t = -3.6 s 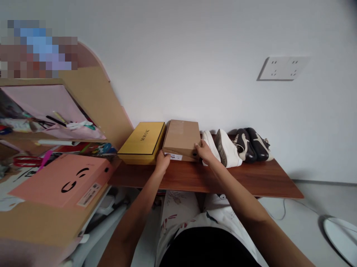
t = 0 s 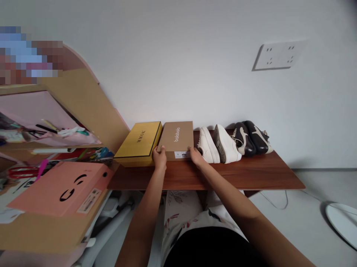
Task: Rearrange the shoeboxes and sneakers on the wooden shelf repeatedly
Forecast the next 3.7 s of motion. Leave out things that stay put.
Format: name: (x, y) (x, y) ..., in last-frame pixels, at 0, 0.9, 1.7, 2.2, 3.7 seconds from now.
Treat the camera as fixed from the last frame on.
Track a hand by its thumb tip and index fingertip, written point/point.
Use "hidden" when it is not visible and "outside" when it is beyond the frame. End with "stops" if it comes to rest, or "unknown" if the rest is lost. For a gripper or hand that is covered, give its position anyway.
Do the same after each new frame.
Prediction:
white sneaker: (208, 145) (209, 144) (206, 139) (205, 138) (205, 142)
white sneaker: (226, 145) (226, 143) (222, 139) (220, 139) (220, 142)
left hand: (163, 147)/(159, 146) (214, 159)/(207, 155) (211, 158)/(211, 148) (210, 156)/(211, 148) (252, 153)/(251, 146)
right hand: (189, 147)/(187, 149) (227, 159)/(232, 156) (221, 155)/(222, 148) (219, 155)/(219, 149) (258, 152)/(261, 146)

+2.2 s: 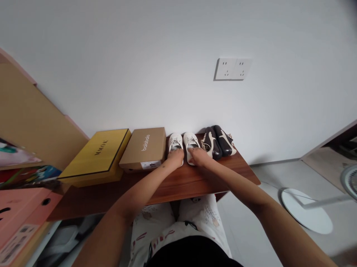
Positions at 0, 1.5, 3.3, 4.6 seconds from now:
brown cardboard shoebox: (144, 148) (144, 148) (146, 140) (149, 148)
yellow shoebox: (98, 156) (98, 156) (79, 148) (100, 156)
left hand: (181, 164)/(183, 155) (219, 157)/(219, 150) (91, 172)/(79, 173) (117, 184)/(109, 176)
right hand: (190, 161)/(190, 155) (225, 155)/(227, 149) (138, 159)/(160, 151) (160, 175)/(161, 164)

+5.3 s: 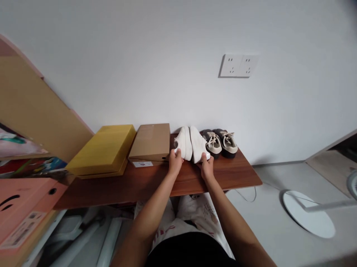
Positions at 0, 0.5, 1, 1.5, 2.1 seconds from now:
black and cream sneaker: (226, 142) (226, 142) (232, 141) (232, 141) (219, 146)
left hand: (179, 151)/(180, 152) (199, 161)/(196, 149) unknown
right hand: (204, 154)/(205, 156) (225, 158)/(228, 156) (241, 147)/(244, 147) (239, 148)/(241, 147) (169, 175)/(169, 170)

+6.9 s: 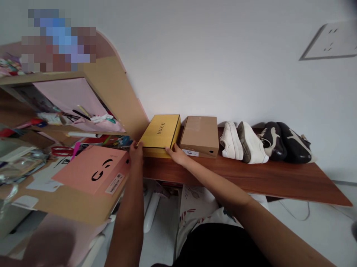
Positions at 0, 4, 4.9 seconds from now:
left hand: (141, 142)/(136, 141) (188, 144)/(181, 143) (240, 154)/(234, 145)
right hand: (165, 148)/(170, 144) (223, 148)/(220, 145) (249, 156)/(253, 149)

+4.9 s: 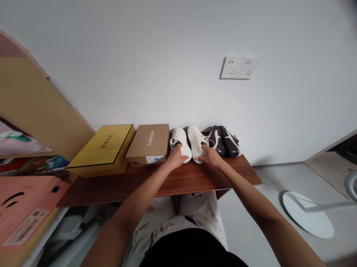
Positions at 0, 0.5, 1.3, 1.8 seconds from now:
left hand: (188, 159)/(182, 151) (193, 157)/(189, 152) (220, 154)/(212, 146) (224, 154)/(222, 146)
right hand: (196, 159)/(200, 152) (193, 158)/(193, 151) (231, 150)/(233, 149) (230, 152)/(232, 149)

